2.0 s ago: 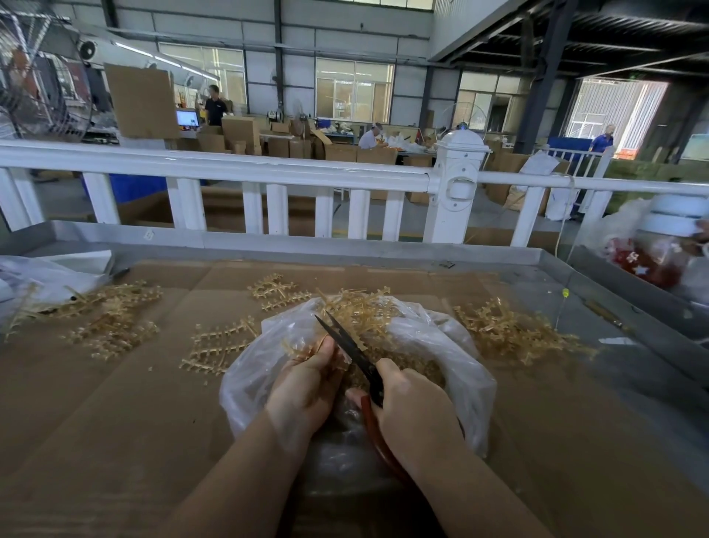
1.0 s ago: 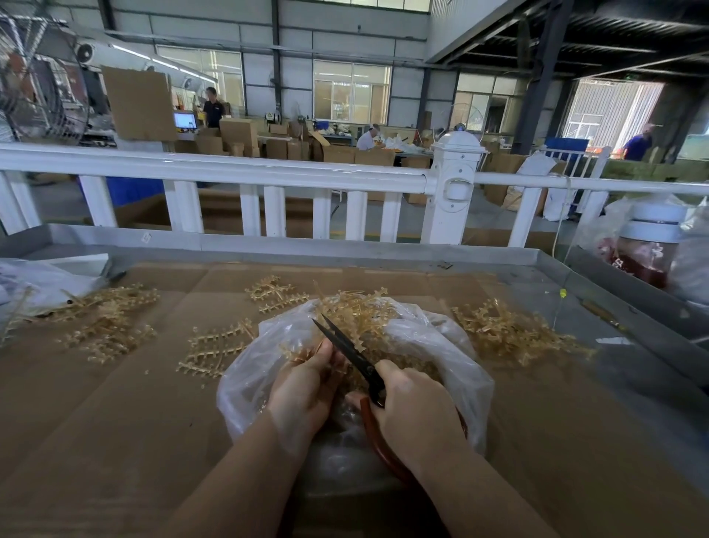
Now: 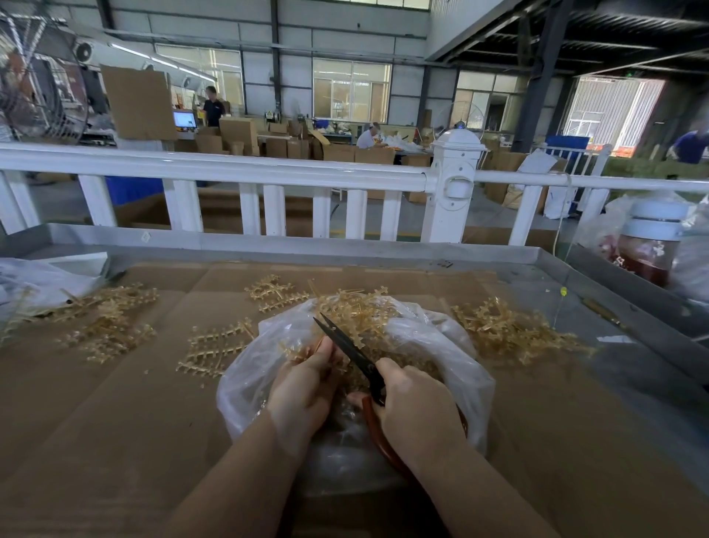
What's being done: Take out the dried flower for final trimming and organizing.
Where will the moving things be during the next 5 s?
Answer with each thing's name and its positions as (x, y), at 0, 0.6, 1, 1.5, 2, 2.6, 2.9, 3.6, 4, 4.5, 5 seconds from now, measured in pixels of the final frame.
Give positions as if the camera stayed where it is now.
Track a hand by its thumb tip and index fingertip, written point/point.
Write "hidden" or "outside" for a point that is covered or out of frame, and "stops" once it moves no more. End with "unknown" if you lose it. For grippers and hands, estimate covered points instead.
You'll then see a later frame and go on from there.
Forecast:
red-handled scissors: (376, 382) (374, 377) (380, 382) (381, 384) (381, 382) (385, 381) (391, 377) (384, 384) (382, 385) (380, 384) (374, 380)
small bunch of golden dried flowers: (317, 357) (324, 354) (337, 363) (338, 368) (341, 369) (341, 366) (343, 358) stops
right hand: (349, 379)/(365, 361) (342, 378)/(363, 367) (354, 379)/(371, 364) (358, 388)/(372, 366) (365, 385)/(372, 354) (360, 381)/(373, 359) (355, 381)/(378, 377) (350, 386)/(370, 383) (349, 388)/(371, 373) (348, 388)/(369, 377) (343, 383)/(366, 371)

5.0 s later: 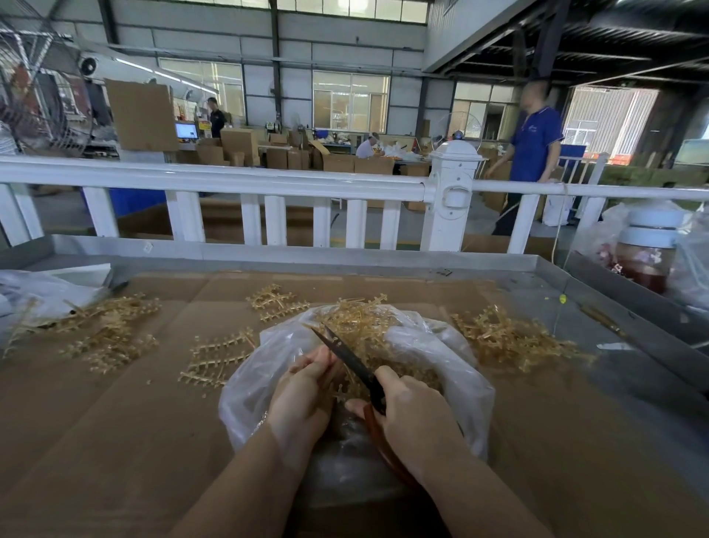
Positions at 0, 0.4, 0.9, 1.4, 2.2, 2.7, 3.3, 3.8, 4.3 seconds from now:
red-handled scissors: (374, 389) (373, 386) (373, 386) (375, 388) (382, 388) (387, 384) (391, 376) (406, 344) (396, 365)
small bunch of golden dried flowers: (340, 368) (338, 369) (338, 369) (339, 371) (342, 374) (342, 367) (350, 356) (334, 339) (332, 326)
left hand: (329, 354)/(339, 347) (333, 353)/(344, 346) (334, 350)/(346, 355) (333, 360)/(346, 357) (345, 378)/(356, 351) (344, 364)/(336, 347) (339, 362)/(327, 362) (334, 349)/(327, 331) (332, 339)/(324, 312)
right hand: (344, 392)/(367, 380) (343, 389)/(364, 376) (346, 388)/(367, 376) (345, 395)/(367, 381) (355, 392)/(373, 367) (365, 392)/(379, 368) (362, 382)/(380, 364) (375, 344)/(389, 344) (359, 366)/(380, 364)

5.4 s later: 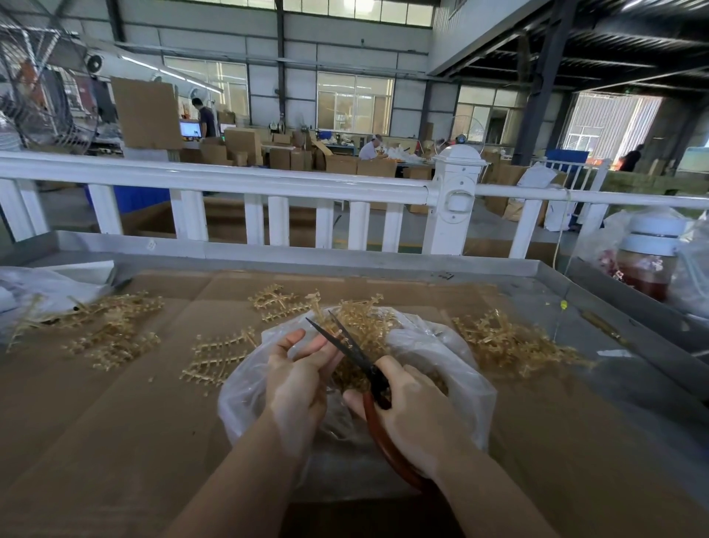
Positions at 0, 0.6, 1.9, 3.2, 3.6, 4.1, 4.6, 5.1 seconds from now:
small bunch of golden dried flowers: (329, 336) (339, 339) (340, 354) (340, 360) (342, 356) (338, 362) stops
left hand: (326, 348)/(305, 329) (333, 351)/(313, 333) (342, 366)/(348, 347) (337, 344)/(346, 350) (336, 352)/(341, 346) (329, 359)/(338, 348) (335, 356)/(344, 348) (333, 351)/(336, 343)

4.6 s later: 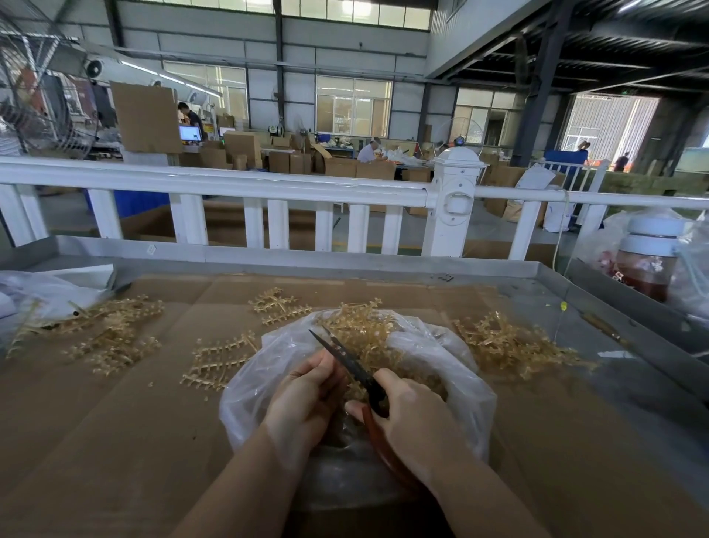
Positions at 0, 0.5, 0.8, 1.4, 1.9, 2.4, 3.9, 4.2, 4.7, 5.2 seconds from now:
red-handled scissors: (376, 394) (374, 397) (373, 398) (375, 398) (376, 400) (381, 399) (388, 387) (397, 373) (411, 369) (411, 370)
left hand: (336, 360)/(344, 351) (333, 354)/(337, 346) (330, 354)/(335, 347) (331, 355)/(337, 351) (332, 358)/(336, 357) (334, 362)/(342, 355) (336, 362)/(331, 361) (334, 361)/(328, 355) (348, 328)/(350, 308) (347, 329)/(337, 308)
right hand: (344, 399)/(369, 394) (342, 400)/(367, 393) (343, 403)/(364, 392) (341, 406)/(364, 394) (345, 408)/(365, 393) (348, 408)/(370, 396) (350, 391)/(368, 378) (366, 377)/(386, 360) (387, 383)/(409, 363) (389, 371)/(406, 363)

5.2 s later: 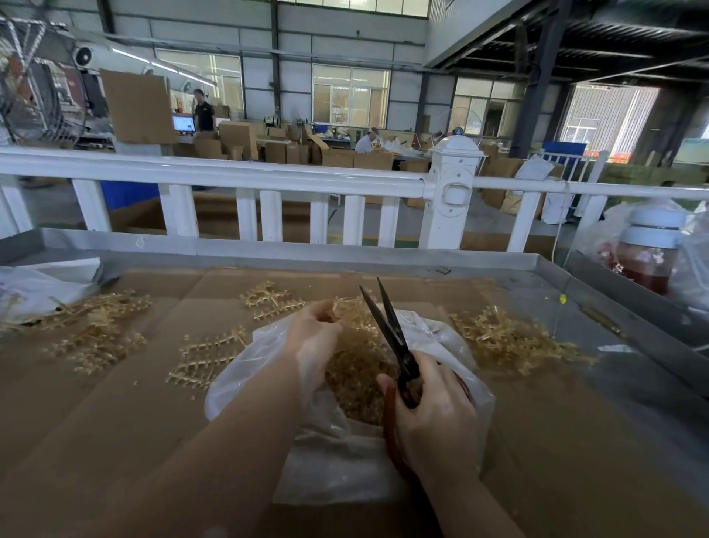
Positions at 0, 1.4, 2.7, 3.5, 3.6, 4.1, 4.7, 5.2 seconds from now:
red-handled scissors: (407, 367) (394, 375) stops
fern-like golden dried flower sprigs: (207, 359) (211, 352) (215, 355) (216, 356) (219, 353) (206, 356) (339, 359) (343, 374)
left hand: (341, 324)/(331, 302) (232, 376)/(226, 372) (223, 359)/(200, 350) (231, 364)/(229, 352) (240, 362)/(229, 350) (218, 351)/(198, 354) (336, 343)/(331, 331) (369, 406)/(341, 386)
right hand: (384, 369)/(401, 359) (373, 381)/(394, 349) (373, 384)/(392, 354) (372, 386)/(392, 354) (373, 388)/(392, 357) (371, 383)/(392, 353) (375, 396)/(395, 367) (381, 392)/(395, 361)

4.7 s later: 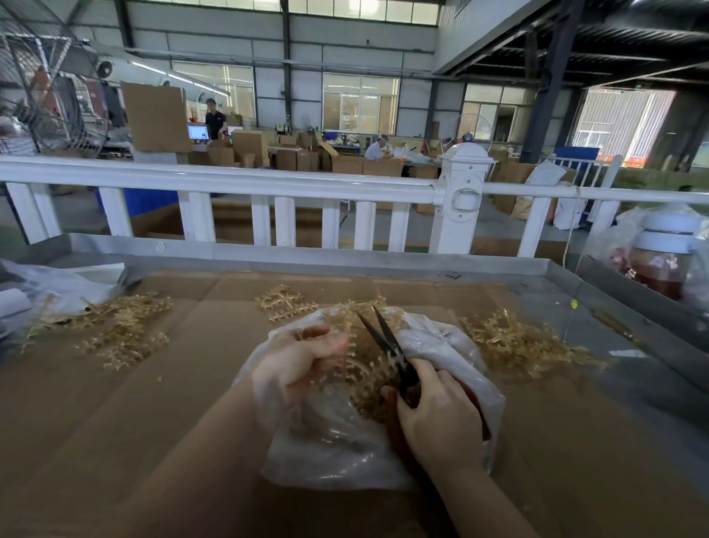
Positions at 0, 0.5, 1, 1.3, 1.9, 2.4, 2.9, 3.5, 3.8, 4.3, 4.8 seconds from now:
red-handled scissors: (407, 373) (407, 373) (408, 373) (403, 382) (399, 382) (400, 387) (397, 388) (396, 384) (395, 382) (389, 381) (385, 379)
fern-like golden dried flower sprigs: (352, 357) (356, 372) (335, 351) (328, 339) (332, 345) (335, 350) (337, 356) (342, 361) stops
left hand: (349, 342)/(344, 331) (381, 404)/(354, 384) (355, 356)/(336, 363) (346, 338)/(325, 341) (347, 343)/(329, 345) (352, 348)/(334, 346) (354, 351)/(345, 348) (366, 357)/(356, 356) (360, 351)/(361, 352) (353, 345)/(362, 348) (354, 347)/(363, 349)
right hand: (386, 395)/(405, 367) (392, 392)/(405, 362) (380, 375)/(397, 352) (373, 384)/(390, 375) (370, 383)/(385, 376) (366, 388)/(385, 384) (362, 390)/(384, 388) (363, 382)/(383, 386) (361, 380)/(382, 382) (357, 381)/(379, 380) (352, 374)/(373, 373)

